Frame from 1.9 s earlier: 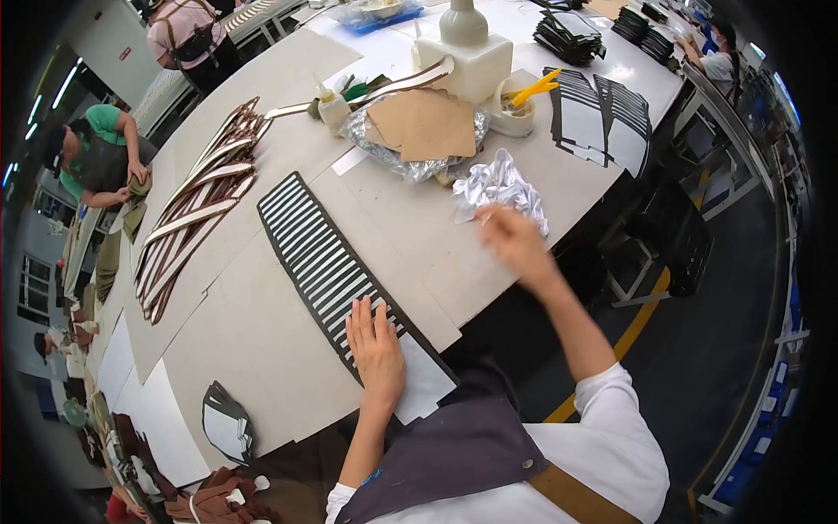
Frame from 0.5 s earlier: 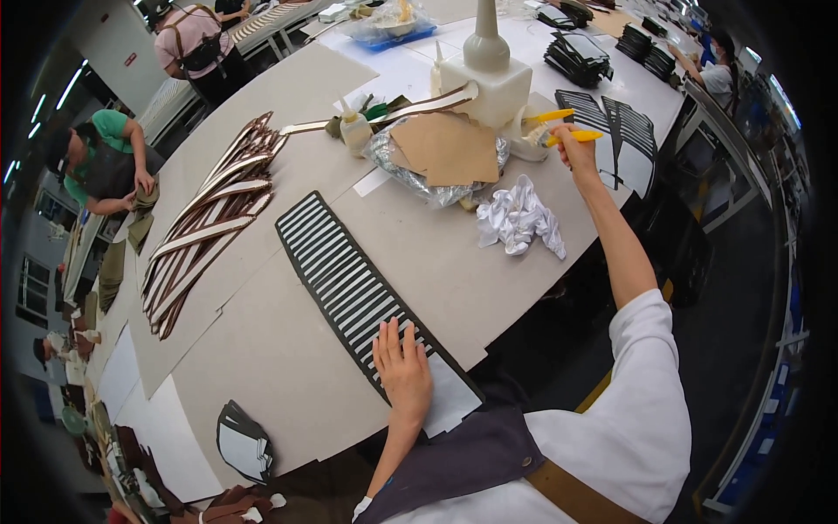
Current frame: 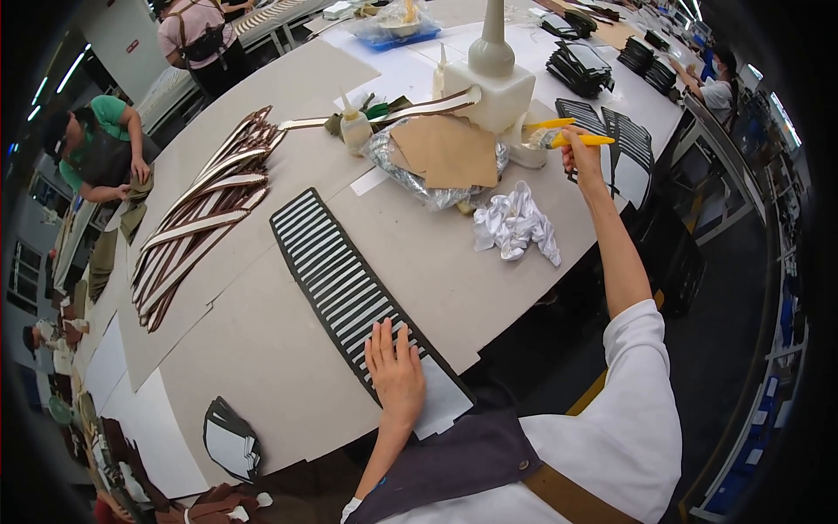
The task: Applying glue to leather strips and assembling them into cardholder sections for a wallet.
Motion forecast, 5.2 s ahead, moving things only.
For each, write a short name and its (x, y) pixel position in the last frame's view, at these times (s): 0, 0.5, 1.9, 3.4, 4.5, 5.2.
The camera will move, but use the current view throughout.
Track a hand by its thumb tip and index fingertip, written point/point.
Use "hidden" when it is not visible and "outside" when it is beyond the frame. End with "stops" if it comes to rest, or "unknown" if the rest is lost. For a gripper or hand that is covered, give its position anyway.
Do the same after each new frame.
yellow-handled glue brush: (576, 140) (590, 141) (571, 127) (329, 189) (310, 226) (275, 195)
left hand: (413, 349)/(403, 329) (413, 349)/(403, 329) (417, 348)/(406, 326) (358, 274)/(337, 257) stops
right hand: (565, 132)/(559, 135) (583, 130)/(575, 130) (566, 121)/(558, 125) (328, 196)/(332, 193) (307, 221)/(314, 219) (280, 199)/(288, 199)

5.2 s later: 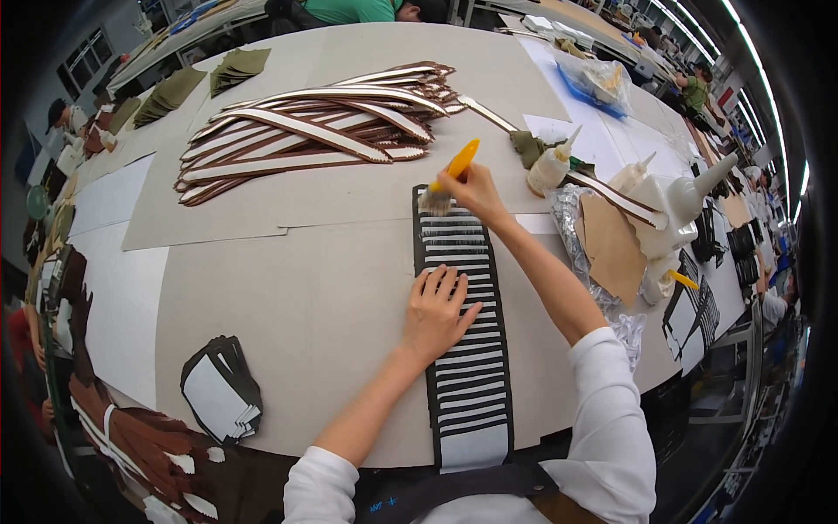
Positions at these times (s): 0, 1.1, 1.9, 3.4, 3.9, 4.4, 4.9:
yellow-handled glue brush: (452, 173) (508, 186) (499, 263) (540, 228) (518, 272) (492, 272) (448, 299)
left hand: (480, 303)/(466, 278) (479, 305)/(466, 282) (473, 347)/(468, 326) (487, 373)/(479, 345) (491, 418)/(492, 393) stops
right hand: (443, 176)/(449, 182) (495, 189)/(498, 190) (486, 267)/(489, 267) (527, 227)/(523, 228) (499, 286)/(502, 284) (477, 275)/(481, 277) (431, 312)/(443, 310)

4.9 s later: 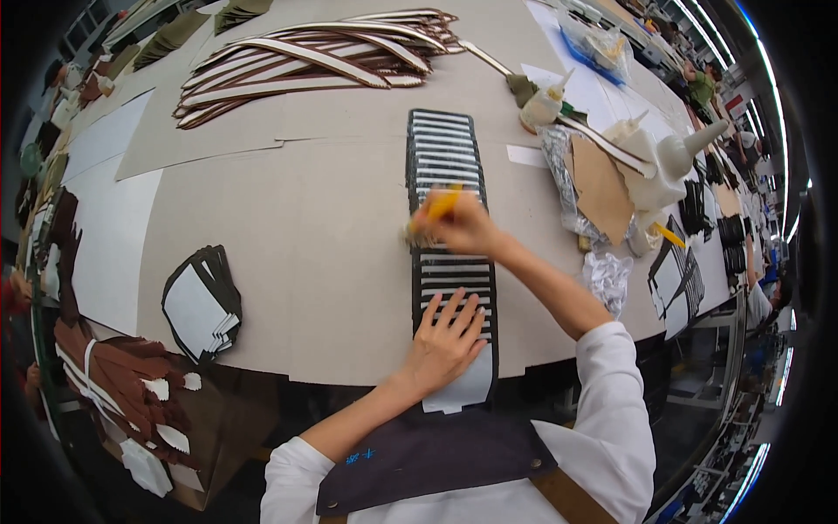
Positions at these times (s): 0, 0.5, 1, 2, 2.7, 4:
yellow-handled glue brush: (436, 210) (494, 161) (522, 312) (466, 237) (541, 316) (500, 341)
left hand: (480, 346)/(481, 319) (479, 342)/(479, 312) (470, 372)/(476, 355) (469, 373)/(476, 357) (466, 374)/(471, 357) (454, 383)/(463, 366)
right hand: (418, 221)/(430, 221) (476, 161)/(480, 163) (500, 308)/(505, 304) (441, 263)/(453, 265) (523, 319)/(525, 315) (475, 339)/(483, 338)

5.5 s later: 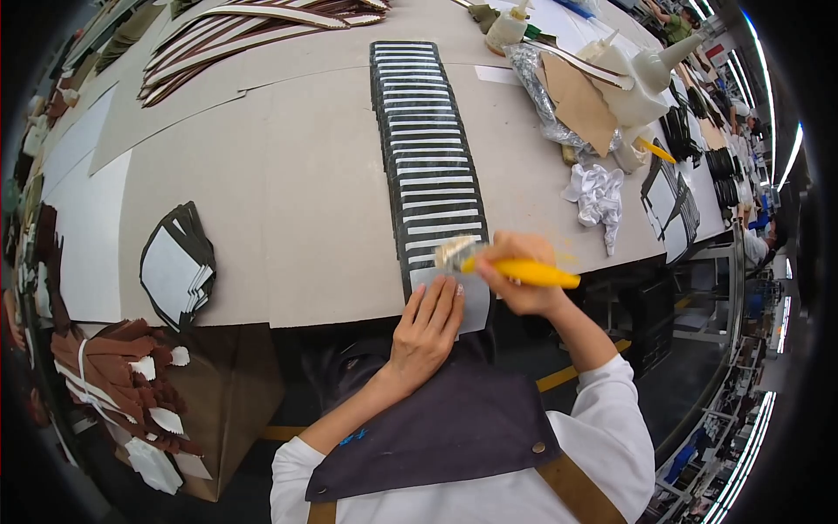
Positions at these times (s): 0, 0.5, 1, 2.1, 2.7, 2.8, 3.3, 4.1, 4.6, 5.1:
yellow-handled glue brush: (507, 267) (536, 260) (455, 251) (431, 126) (458, 225) (465, 162) (519, 162) (473, 96) (426, 146) (447, 49)
left hand: (450, 318)/(457, 290) (448, 317)/(453, 292) (449, 321)/(453, 295) (453, 311)/(454, 289) (460, 289)/(458, 264) (460, 289)/(458, 264) (458, 268)/(454, 244) (454, 239)/(444, 216) (450, 226)/(434, 197) (449, 215)/(433, 186)
right hand: (477, 261)/(486, 262) (508, 254)/(518, 257) (429, 249)/(438, 244) (412, 136)/(421, 135) (443, 222)/(454, 218) (449, 166)/(459, 166) (497, 162)/(502, 164) (452, 97)/(455, 99) (412, 151)/(419, 150) (433, 50)/(435, 56)

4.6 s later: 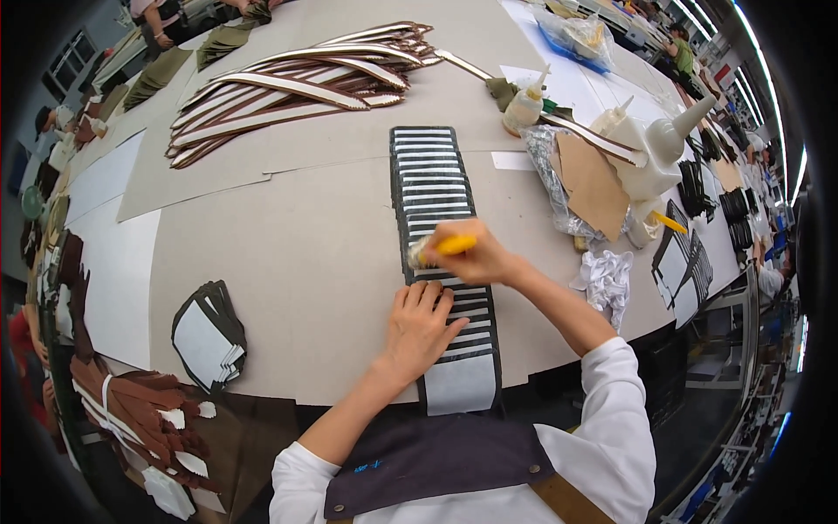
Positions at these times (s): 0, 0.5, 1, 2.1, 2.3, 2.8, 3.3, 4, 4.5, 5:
yellow-handled glue brush: (443, 248) (465, 137) (477, 119) (402, 94) (424, 97) (397, 128) (478, 140) (553, 166) (679, 237) (655, 193)
left hand: (462, 320)/(449, 293) (461, 312)/(448, 285) (461, 265)/(445, 236) (448, 249)/(432, 219) (452, 251)/(435, 223) (444, 251)/(428, 222) (446, 244)/(431, 221) (407, 222)/(403, 219) (271, 311)/(286, 347) (299, 315)/(302, 327)
right hand: (429, 253)/(436, 251) (452, 139)/(454, 144) (463, 129)/(465, 130) (390, 100)/(396, 104) (406, 105)/(417, 107) (386, 129)/(406, 129) (463, 146)/(464, 149) (540, 159)/(536, 160) (670, 227)/(671, 224) (645, 189)/(656, 191)

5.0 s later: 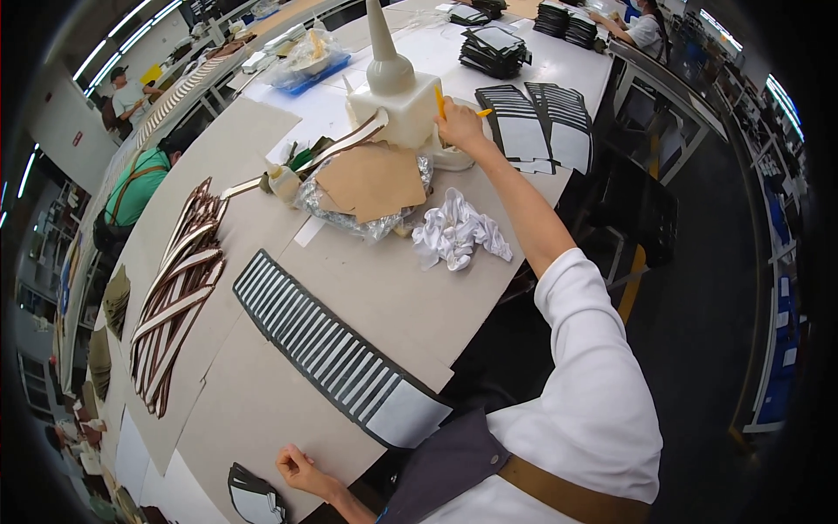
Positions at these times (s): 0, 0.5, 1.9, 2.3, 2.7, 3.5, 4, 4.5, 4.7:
long batch of overlapped leather pieces: (356, 377) (356, 377) (357, 367) (474, 297) (616, 155) (554, 116) (554, 126) stops
short batch of overlapped leather pieces: (271, 293) (271, 293) (271, 293) (271, 293) (271, 293) (271, 293) (271, 293) (294, 312) (299, 307)
left hand: (284, 449)/(294, 454) (297, 442)/(303, 443) (383, 399)/(363, 393) (397, 392)/(385, 384) (437, 375)/(432, 364) (437, 378)/(431, 370) (324, 346)/(309, 336) (307, 328)/(288, 322) (307, 328)/(288, 321)
right hand: (433, 119)/(445, 107) (439, 286)/(457, 293) (353, 334)/(360, 329) (494, 262)/(501, 254) (631, 119)/(636, 120) (567, 87)/(562, 88) (291, 280)/(299, 271) (273, 265)/(289, 248) (280, 254)/(300, 243)

